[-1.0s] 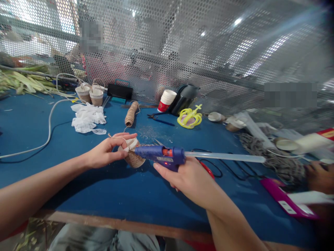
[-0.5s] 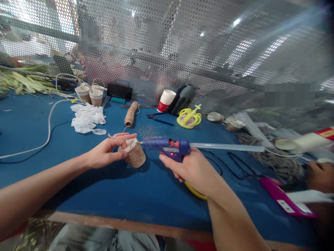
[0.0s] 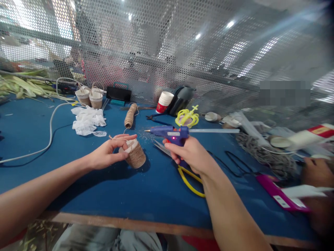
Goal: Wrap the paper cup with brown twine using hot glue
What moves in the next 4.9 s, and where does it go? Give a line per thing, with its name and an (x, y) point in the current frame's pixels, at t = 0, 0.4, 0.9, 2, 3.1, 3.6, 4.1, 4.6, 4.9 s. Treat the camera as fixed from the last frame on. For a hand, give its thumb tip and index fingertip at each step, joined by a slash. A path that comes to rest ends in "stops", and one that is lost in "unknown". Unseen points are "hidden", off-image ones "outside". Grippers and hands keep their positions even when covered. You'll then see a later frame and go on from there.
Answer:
twine-wrapped paper cup: (135, 154) (136, 156) (135, 158) (140, 167) (141, 168) (142, 168) (141, 165) (142, 163) (142, 162)
blue hot glue gun: (172, 134) (170, 128) (161, 130) (165, 133) stops
left hand: (130, 154)/(125, 156) (130, 155)/(124, 158) (130, 156)/(125, 159) (133, 160)/(130, 165) (132, 161)/(131, 167) (132, 162)/(132, 168) (132, 165)/(132, 163) (133, 161)/(130, 161) (133, 165)/(133, 160)
right hand: (164, 143)/(168, 145) (164, 129)/(163, 131) (157, 128)/(161, 133) (149, 142)/(150, 144) (149, 146)/(152, 151) (146, 145)/(149, 150) (146, 143)/(148, 150) (146, 143)/(147, 148) (148, 143)/(148, 147)

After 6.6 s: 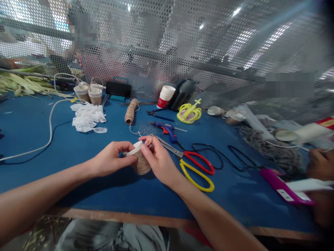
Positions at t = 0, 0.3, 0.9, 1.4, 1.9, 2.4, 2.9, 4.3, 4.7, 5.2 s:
twine-wrapped paper cup: (140, 160) (139, 160) (146, 169) (155, 187) (146, 155) (139, 147) stops
blue hot glue gun: (168, 128) (168, 128) (168, 128) (168, 128) (167, 128) (174, 117) (170, 141) (168, 144) stops
left hand: (138, 158)/(135, 160) (138, 156)/(136, 160) (139, 166)/(135, 170) (139, 182)/(135, 184) (134, 155)/(132, 157) (132, 149)/(128, 150) stops
right hand: (143, 145)/(145, 148) (142, 147)/(143, 149) (142, 140)/(140, 141) (116, 144)/(121, 150) (164, 127)/(164, 125) (167, 129)/(168, 129) (160, 149)/(169, 159) (161, 152)/(168, 163) (161, 153)/(171, 166) (162, 153)/(161, 158)

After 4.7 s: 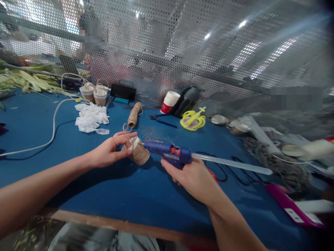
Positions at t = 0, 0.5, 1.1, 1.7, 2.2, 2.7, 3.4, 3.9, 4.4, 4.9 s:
blue hot glue gun: (172, 152) (172, 153) (173, 155) (171, 154) (171, 156) stops
right hand: (164, 160)/(173, 174) (164, 160)/(163, 165) (163, 162)/(164, 168) (165, 161)/(161, 165) (165, 164)/(160, 165) (165, 163)/(161, 168) stops

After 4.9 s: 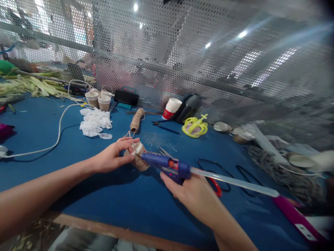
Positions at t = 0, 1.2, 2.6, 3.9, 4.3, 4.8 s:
blue hot glue gun: (171, 165) (176, 159) stops
right hand: (165, 171)/(165, 176) (165, 167)/(175, 182) (165, 167)/(175, 183) (165, 165)/(172, 174) stops

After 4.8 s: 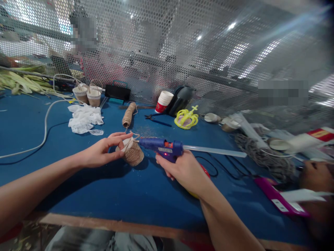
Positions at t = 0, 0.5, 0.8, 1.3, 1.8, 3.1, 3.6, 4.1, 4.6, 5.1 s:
twine-wrapped paper cup: (133, 152) (133, 152) (133, 152) (131, 153) (133, 152) (130, 157) (128, 165) (128, 170) (127, 172) (125, 177)
blue hot glue gun: (165, 147) (165, 147) (165, 147) (160, 156) (166, 146) (166, 133) stops
left hand: (125, 152)/(121, 156) (126, 153)/(121, 156) (126, 153)/(121, 156) (127, 152)/(121, 154) (126, 153)/(121, 155) (122, 153)/(119, 156) (124, 157)/(119, 160) (123, 160)/(119, 164) (123, 162)/(117, 165) (117, 162)/(116, 162)
right hand: (156, 156)/(163, 164) (156, 157)/(164, 166) (156, 157)/(163, 166) (154, 163)/(161, 174) (157, 155)/(163, 163) (147, 138)/(145, 135) (145, 150)/(146, 154) (144, 152)/(145, 159) (143, 154)/(143, 154) (139, 162)/(137, 163)

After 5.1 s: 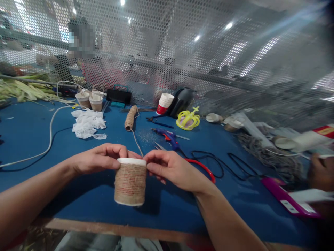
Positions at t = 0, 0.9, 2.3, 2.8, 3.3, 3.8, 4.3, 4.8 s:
twine-wrapped paper cup: (130, 182) (132, 169) (130, 166) (133, 174) (141, 176) (137, 163) (136, 156) (135, 155)
blue hot glue gun: (169, 136) (169, 136) (169, 136) (169, 135) (169, 134) (169, 133) (174, 143) (167, 155)
left hand: (122, 167)/(121, 166) (137, 170)/(135, 165) (131, 165)/(130, 165) (132, 166)/(129, 166) (134, 169)/(126, 170) (133, 161)/(126, 162) (131, 153)/(125, 155) (131, 152)/(125, 156)
right hand: (144, 166)/(141, 167) (141, 161)/(138, 164) (133, 162)/(137, 167) (141, 141)/(137, 141) (152, 129)/(147, 125) (166, 135)/(167, 133) (161, 153)/(158, 155) (157, 162)/(156, 163)

